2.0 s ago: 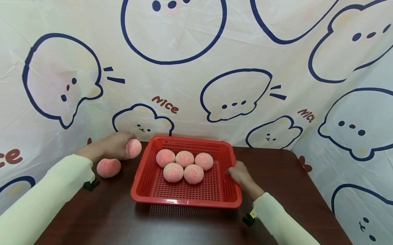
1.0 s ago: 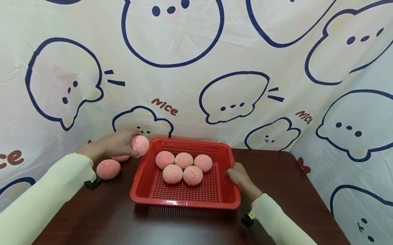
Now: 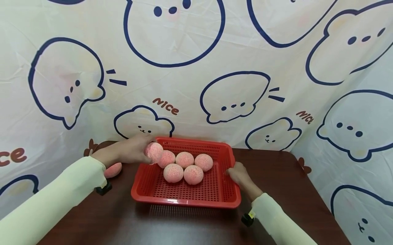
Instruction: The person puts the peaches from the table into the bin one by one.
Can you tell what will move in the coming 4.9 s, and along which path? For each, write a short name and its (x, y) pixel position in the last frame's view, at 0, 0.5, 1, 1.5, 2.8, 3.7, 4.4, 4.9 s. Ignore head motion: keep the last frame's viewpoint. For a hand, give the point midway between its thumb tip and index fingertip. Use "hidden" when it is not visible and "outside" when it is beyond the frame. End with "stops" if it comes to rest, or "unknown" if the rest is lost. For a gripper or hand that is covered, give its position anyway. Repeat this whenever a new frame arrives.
pink peach: (154, 152) (158, 158) (161, 165) (161, 172) (159, 185) (161, 188) stops
left hand: (153, 154) (157, 159) (159, 166) (159, 173) (158, 188) (159, 190) stops

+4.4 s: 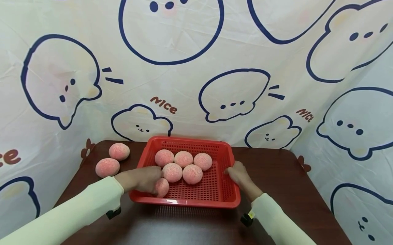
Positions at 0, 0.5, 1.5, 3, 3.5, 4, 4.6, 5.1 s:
pink peach: (119, 152) (119, 152) (119, 152) hidden hidden (123, 144) (128, 136) (136, 131)
left hand: (158, 193) (158, 192) (125, 140) unknown

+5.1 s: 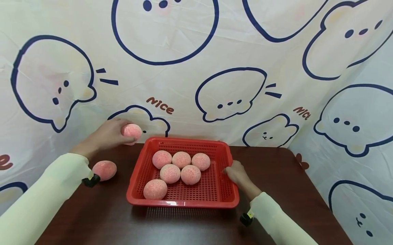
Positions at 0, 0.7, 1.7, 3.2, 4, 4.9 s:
pink peach: (131, 133) (147, 137) (174, 161) (178, 188) (180, 191) (178, 192)
left hand: (134, 131) (149, 137) (175, 161) (180, 188) (178, 191) (166, 168)

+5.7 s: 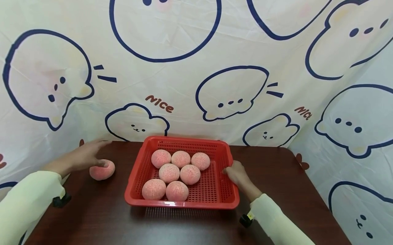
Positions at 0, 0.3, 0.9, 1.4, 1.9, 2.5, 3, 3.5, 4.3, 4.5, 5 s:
pink peach: (102, 169) (104, 169) (105, 169) (106, 167) (108, 164) (112, 158) (113, 155) (116, 153) (122, 148) (125, 147) (131, 144)
left hand: (107, 153) (104, 165) (103, 169) (104, 168) (108, 164) (113, 158) (117, 155) (120, 151) (125, 147) (127, 147) (132, 146)

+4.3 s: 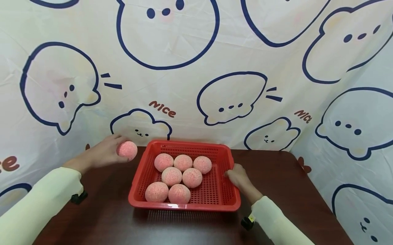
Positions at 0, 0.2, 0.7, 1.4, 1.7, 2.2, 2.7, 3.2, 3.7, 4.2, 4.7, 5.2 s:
pink peach: (127, 150) (129, 150) (135, 147) (146, 149) (150, 150) (157, 150) (169, 152) (183, 159) (191, 167) (200, 178) (203, 189) (204, 195)
left hand: (129, 151) (131, 150) (136, 149) (147, 149) (152, 150) (159, 150) (171, 152) (185, 158) (192, 167) (200, 178) (203, 190) (204, 194)

